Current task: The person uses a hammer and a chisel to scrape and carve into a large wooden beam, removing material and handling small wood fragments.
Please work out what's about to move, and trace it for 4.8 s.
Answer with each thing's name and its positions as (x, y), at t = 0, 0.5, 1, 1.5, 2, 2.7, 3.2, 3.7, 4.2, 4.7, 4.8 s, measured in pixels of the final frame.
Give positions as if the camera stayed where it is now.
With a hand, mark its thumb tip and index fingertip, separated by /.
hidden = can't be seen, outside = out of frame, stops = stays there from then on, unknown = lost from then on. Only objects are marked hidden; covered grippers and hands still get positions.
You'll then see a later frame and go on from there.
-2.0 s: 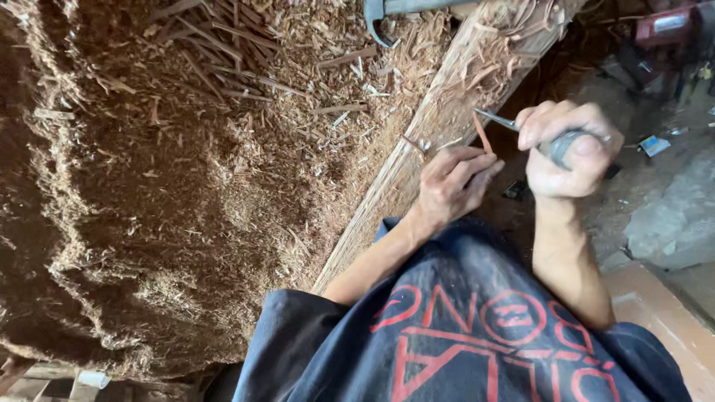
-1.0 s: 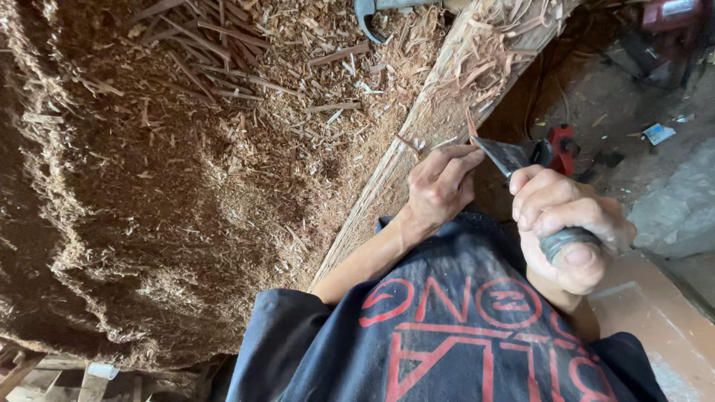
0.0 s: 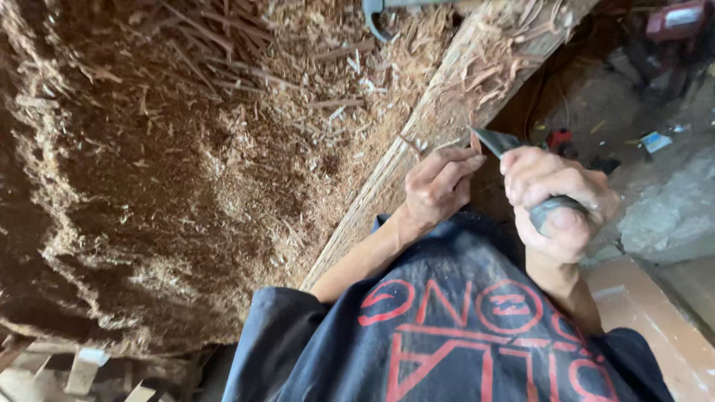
wide chisel with grey handle: (521, 173) (572, 190) (518, 169) (512, 147) (513, 122) (500, 93) (519, 117) (542, 125) (579, 102) (539, 138) (546, 143)
thin reddish wooden peg: (475, 142) (477, 127) (478, 142) (476, 136) hidden hidden hidden hidden (240, 59) stops
thin reddish wooden peg: (344, 51) (344, 51) (344, 51) (344, 51) (344, 51) hidden hidden (404, 88) (417, 147) (475, 130) (475, 131)
left hand: (465, 161)/(478, 154) (467, 168)/(483, 157) (468, 171)/(487, 157) (470, 159)/(483, 153) (422, 146)/(432, 139) outside (347, 123)/(340, 108) (368, 100)/(361, 81) (400, 148)/(396, 136) (474, 155)/(477, 149) (478, 159)/(481, 152)
right hand: (541, 195)/(529, 194) (674, 269)/(614, 241) (568, 203)/(531, 188) (550, 168)/(525, 161) (560, 129)/(528, 122) (545, 88)/(510, 76) (545, 101)/(515, 100) (597, 111)/(557, 109) (662, 88)/(617, 80) (592, 144)/(558, 132) (610, 150)/(575, 141)

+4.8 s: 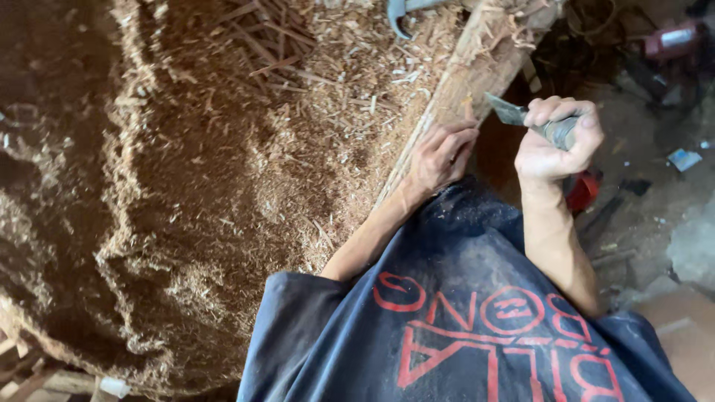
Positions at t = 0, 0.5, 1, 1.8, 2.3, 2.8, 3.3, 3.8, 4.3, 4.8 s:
wide chisel with grey handle: (535, 121) (515, 135) (516, 118) (519, 116) (510, 124) (567, 135) (518, 118) (510, 112) (555, 142) (492, 123)
thin reddish wooden peg: (469, 115) (464, 116) (458, 111) (456, 107) (457, 115) (455, 108) (454, 117) stops
left hand: (473, 142)/(475, 130) (472, 134)/(466, 129) (464, 135)/(463, 130) (465, 134)/(466, 126) (462, 132)/(465, 125) (462, 132)/(465, 126) (463, 140)/(464, 135) stops
right hand: (594, 119)/(561, 116) (545, 141)/(537, 141) (610, 115)/(547, 126) (620, 104)/(556, 118) (594, 130)/(536, 129) (656, 189)/(595, 168) (626, 99)/(555, 112) (590, 110)/(534, 115) (656, 190)/(582, 170) (548, 131)/(510, 135)

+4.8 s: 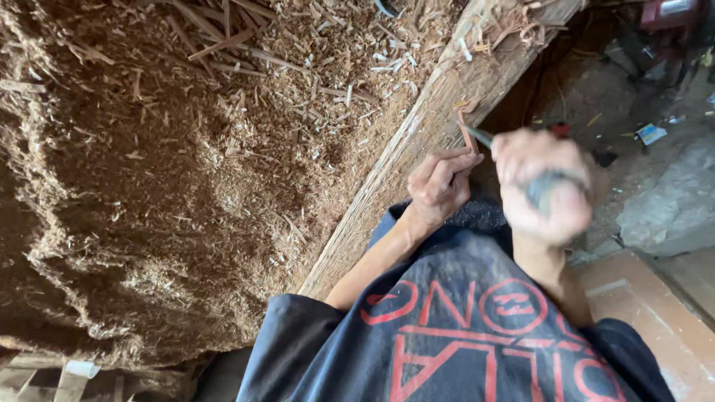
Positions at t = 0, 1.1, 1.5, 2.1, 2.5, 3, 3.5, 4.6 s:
wide chisel with grey handle: (514, 165) (510, 181) (527, 193) (509, 161) (512, 133) (511, 165) (505, 187) (504, 163)
left hand: (472, 155)/(472, 155) (463, 164)/(474, 159) (464, 165)/(478, 161) (463, 164)/(473, 158) (468, 168)/(476, 162) (466, 169)/(475, 163) (449, 171)/(464, 159) (457, 174)/(472, 160)
right hand: (581, 191)/(532, 177) (550, 224)/(521, 207) (591, 230)/(545, 210) (553, 192)/(524, 175) (571, 161)/(526, 147) (554, 195)/(522, 183) (549, 235)/(511, 207) (525, 198)/(507, 180)

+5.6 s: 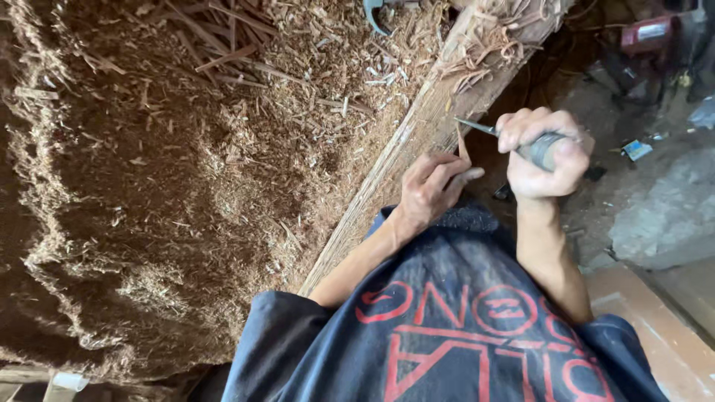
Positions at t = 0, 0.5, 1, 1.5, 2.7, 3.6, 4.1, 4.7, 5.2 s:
wide chisel with grey handle: (514, 138) (511, 185) (514, 175) (515, 154) (515, 152) (501, 169) (474, 172) (421, 198) (359, 165)
thin reddish wooden peg: (463, 148) (462, 136) (467, 142) (472, 138) (469, 147) (472, 153) (251, 112) (160, 171) (160, 171)
left hand: (473, 168)/(467, 160) (459, 167)/(467, 158) (467, 168)/(470, 163) (471, 165)/(476, 162) (461, 169)/(471, 165) (462, 179)/(473, 171) (321, 154)/(303, 148) (384, 161)/(383, 149) (392, 203)/(387, 196)
right hand: (571, 143)/(531, 140) (564, 231)/(525, 214) (554, 214)/(523, 198) (559, 188)/(530, 181) (549, 166)/(521, 159) (528, 192)/(504, 184) (523, 145)/(489, 149) (396, 180)/(396, 172) (346, 133)/(344, 138)

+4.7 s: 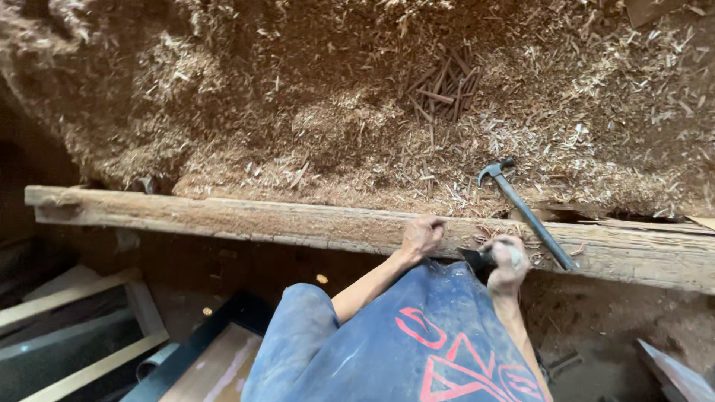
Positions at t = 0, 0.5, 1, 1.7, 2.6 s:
wide chisel with grey handle: (492, 259) (498, 214) (454, 155) (465, 122) hidden
thin reddish wooden peg: (437, 97) (437, 97) (437, 97) (407, 42) (431, 30)
left hand: (441, 225)/(447, 221) (414, 246)/(411, 239) (355, 204)/(352, 201) (356, 181)/(348, 191) (354, 182)/(348, 190)
right hand: (502, 239)/(492, 237) (531, 200)/(515, 199) (449, 164)/(453, 159) (436, 68)/(434, 68) (444, 57)/(437, 72)

